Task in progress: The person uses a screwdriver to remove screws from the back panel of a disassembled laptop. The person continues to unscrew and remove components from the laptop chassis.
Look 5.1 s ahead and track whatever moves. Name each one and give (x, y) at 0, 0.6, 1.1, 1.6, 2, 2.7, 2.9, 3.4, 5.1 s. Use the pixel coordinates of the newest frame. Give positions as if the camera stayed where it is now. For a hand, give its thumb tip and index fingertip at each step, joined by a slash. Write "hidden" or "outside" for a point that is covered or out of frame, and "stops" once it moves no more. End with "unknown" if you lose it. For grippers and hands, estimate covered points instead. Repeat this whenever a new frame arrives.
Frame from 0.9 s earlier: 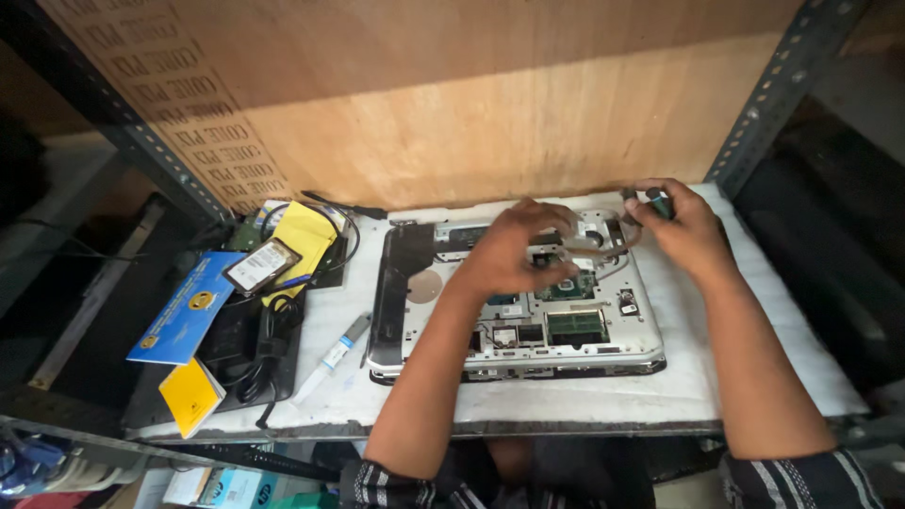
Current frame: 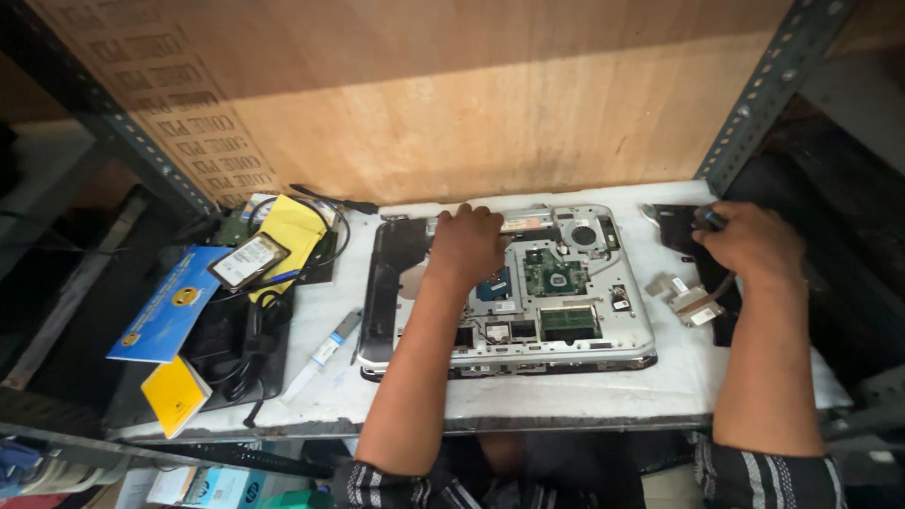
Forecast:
dark green-handled screwdriver: (710, 219) (649, 217) (629, 229) (629, 229) (631, 224) (672, 182) (683, 178) (711, 216) hidden
left hand: (506, 241)/(493, 232) (508, 244)/(497, 241) (502, 244)/(499, 243) (496, 252)/(501, 244) (490, 253)/(498, 240) (427, 178)/(424, 167) (422, 202)/(419, 195) (453, 242)/(452, 233) unknown
right hand: (693, 236)/(711, 209) (621, 226)/(628, 213) (604, 240)/(618, 219) (610, 243)/(621, 229) (607, 235)/(614, 212) (665, 186)/(667, 172) (674, 181)/(675, 175) (676, 236)/(705, 226) unknown

